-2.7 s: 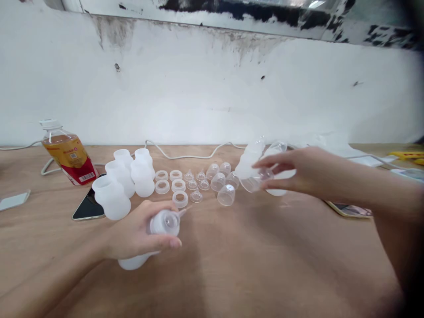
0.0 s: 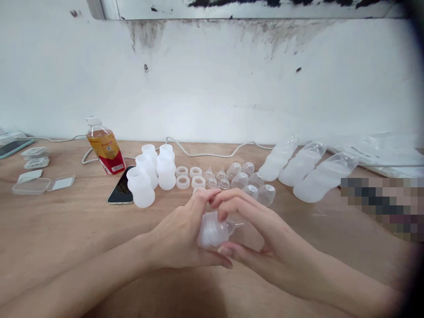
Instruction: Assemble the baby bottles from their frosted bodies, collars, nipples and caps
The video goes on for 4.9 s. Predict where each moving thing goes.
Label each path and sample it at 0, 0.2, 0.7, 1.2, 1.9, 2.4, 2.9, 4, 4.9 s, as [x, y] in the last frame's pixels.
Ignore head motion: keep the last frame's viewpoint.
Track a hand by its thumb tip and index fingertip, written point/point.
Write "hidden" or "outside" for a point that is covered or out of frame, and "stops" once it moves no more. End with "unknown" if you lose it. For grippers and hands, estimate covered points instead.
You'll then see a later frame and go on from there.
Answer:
frosted bottle body: [205, 233] [205, 233] [182, 196] [165, 186] stops
frosted bottle body: [313, 186] [313, 186] [313, 186] [313, 186] [313, 186] [313, 186] [313, 186] [313, 186] [229, 221]
clear dome cap: [343, 163] [343, 163] [343, 163] [343, 163] [343, 163] [343, 163] [343, 163] [343, 163] [267, 201]
frosted collar ring: [213, 231] [216, 230] [225, 225] [221, 224] [213, 224] [203, 223] [191, 203] [187, 195] hidden
clear silicone nipple: [229, 228] [231, 228] [229, 224] [224, 222] [217, 220] [231, 192] [231, 194] [229, 195] hidden
right hand: [221, 245]/[219, 230] [220, 240]/[213, 221] [233, 234]/[218, 220] [222, 221]/[220, 220] [216, 222]/[214, 221] [232, 196]/[228, 192] [234, 193]/[231, 187] [229, 195]/[229, 191] [261, 212]/[280, 207]

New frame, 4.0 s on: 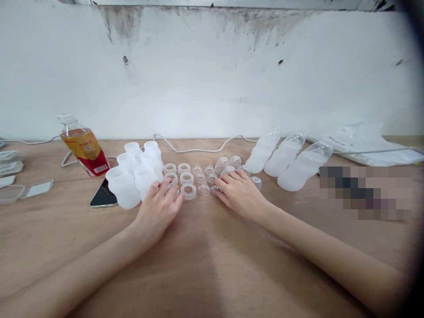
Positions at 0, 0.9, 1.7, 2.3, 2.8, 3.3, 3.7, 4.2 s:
frosted bottle body: [294, 176] [209, 217] [189, 227] [174, 209] [174, 212] [190, 222] [187, 223] [192, 226]
clear dome cap: [320, 153] [248, 193] [214, 215] [244, 203] [243, 199] stops
frosted collar ring: hidden [234, 200] [203, 203] [183, 205] [185, 207] [202, 218] [197, 212] [199, 211]
clear silicone nipple: hidden hidden hidden [192, 198] [195, 202] [210, 218] hidden hidden
left hand: [172, 196]/[178, 196] [209, 228]/[206, 196] [196, 235]/[205, 203] [191, 213]/[188, 179] [189, 219]/[189, 181] [192, 224]/[208, 197] [192, 229]/[206, 184] [202, 234]/[204, 177]
right hand: [216, 189]/[217, 185] [242, 205]/[261, 199] [202, 222]/[212, 216] [241, 203]/[254, 202] [238, 198]/[251, 190] [195, 227]/[196, 223] [209, 225]/[189, 215] [205, 239]/[189, 217]

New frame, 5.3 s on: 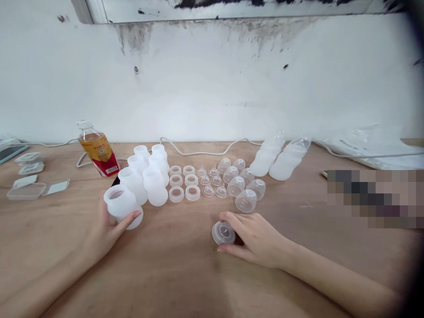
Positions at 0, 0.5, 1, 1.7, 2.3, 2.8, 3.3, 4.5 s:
frosted bottle body: [283, 166] [283, 166] [283, 166] [283, 166] [283, 166] [283, 166] [234, 228] [183, 213]
clear dome cap: [301, 145] [301, 145] [301, 145] [301, 145] [301, 145] [301, 145] [290, 205] hidden
frosted collar ring: [223, 233] [219, 235] [204, 217] [196, 208] [195, 206] [196, 205] hidden hidden
frosted collar ring: hidden hidden hidden hidden hidden hidden [271, 213] [193, 209]
clear silicone nipple: [226, 231] [222, 233] [207, 214] [214, 202] stops
left hand: [135, 208]/[121, 190] [146, 225]/[122, 198] [201, 224]/[208, 210] [194, 215]/[192, 206] [193, 212]/[192, 202] [200, 219]/[202, 209] [232, 259]/[223, 201] [213, 220]/[203, 203]
right hand: [221, 247]/[221, 225] [215, 230]/[222, 230] [208, 210]/[208, 212] [211, 204]/[212, 198] [213, 205]/[212, 194] [290, 148]/[297, 129] [301, 200]/[295, 190] unknown

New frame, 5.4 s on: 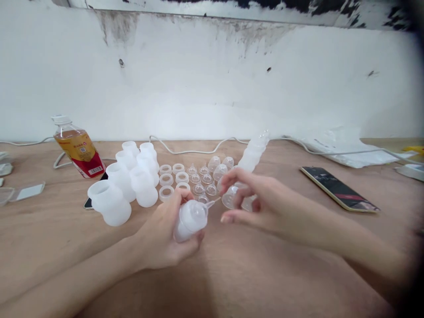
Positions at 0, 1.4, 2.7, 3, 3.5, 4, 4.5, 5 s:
frosted bottle body: [182, 228] [192, 224] [142, 218] [142, 218] [138, 203] stops
frosted collar ring: [193, 216] [205, 219] [206, 235] [206, 235] [207, 236] [204, 230] [183, 233] [171, 210]
clear silicone nipple: [206, 207] [215, 214] hidden [210, 232] [211, 232] [208, 227] [218, 202] [215, 201]
left hand: [202, 230]/[197, 206] [205, 238]/[197, 189] [166, 279]/[179, 269] [166, 244]/[173, 226] [161, 231]/[164, 216] [207, 242]/[203, 221] [175, 238]/[173, 235] [157, 217]/[166, 218]
right hand: [225, 211]/[227, 191] [212, 244]/[195, 211] [210, 247]/[197, 235] [210, 249]/[199, 236] [207, 248]/[198, 237] [206, 228]/[206, 229] [218, 204]/[217, 200] [220, 199]/[219, 199]

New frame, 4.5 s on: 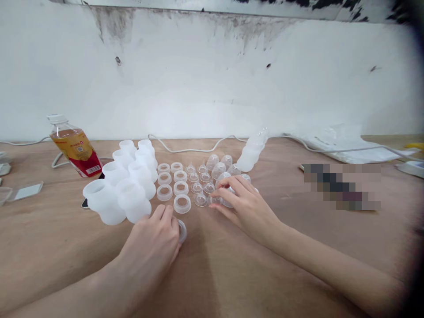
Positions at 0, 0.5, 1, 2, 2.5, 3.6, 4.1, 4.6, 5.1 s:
frosted bottle body: [247, 159] [247, 159] [247, 159] [202, 213] [184, 231] [184, 232] [195, 236] [191, 230] [190, 229]
clear dome cap: [260, 139] [260, 139] [260, 139] [238, 194] [212, 216] hidden hidden hidden hidden
frosted collar ring: [180, 231] [167, 209] [165, 204] stops
frosted collar ring: hidden hidden hidden [217, 202] [194, 223] [194, 221] [203, 229] [200, 226] [203, 223]
clear silicone nipple: hidden hidden hidden hidden hidden [206, 215] [218, 225] [216, 220] hidden
left hand: [172, 237]/[170, 234] [153, 216]/[163, 217] [154, 213]/[169, 207] [208, 223]/[210, 185] [207, 237]/[212, 205] [198, 234]/[194, 208] [209, 244]/[204, 215] [207, 243]/[199, 208] [205, 243]/[200, 199]
right hand: [214, 202]/[214, 199] [217, 197]/[216, 198] [209, 202]/[212, 198] [220, 208]/[228, 176] [204, 233]/[205, 214] [205, 236]/[209, 208] [204, 236]/[208, 229] [200, 236]/[206, 221] [209, 231]/[193, 221]

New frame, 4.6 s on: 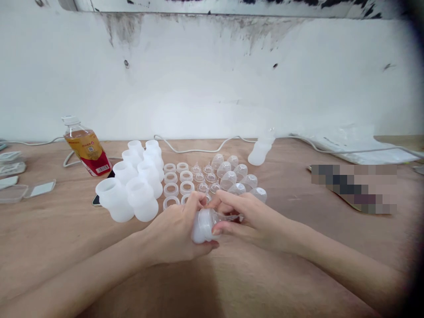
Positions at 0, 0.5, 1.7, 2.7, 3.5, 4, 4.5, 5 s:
frosted bottle body: [199, 229] [198, 227] [115, 262] [111, 222] stops
frosted collar ring: [208, 224] [211, 222] [228, 239] [215, 243] [194, 225] [192, 221] [193, 221] hidden
clear silicone nipple: [225, 219] hidden [243, 237] [225, 239] [211, 215] [210, 213] [211, 214] hidden
capped frosted baby bottle: [261, 148] [261, 148] [261, 148] [261, 148] [261, 148] [261, 148] [264, 146] [254, 183]
left hand: [215, 242]/[207, 208] [214, 241]/[208, 198] [117, 254]/[105, 231] unknown
right hand: [209, 234]/[214, 220] [218, 229]/[202, 219] [242, 250]/[225, 233] [224, 243]/[219, 238] [211, 219]/[210, 214] [209, 218]/[208, 205] [261, 134]/[271, 118] [249, 177]/[259, 165]

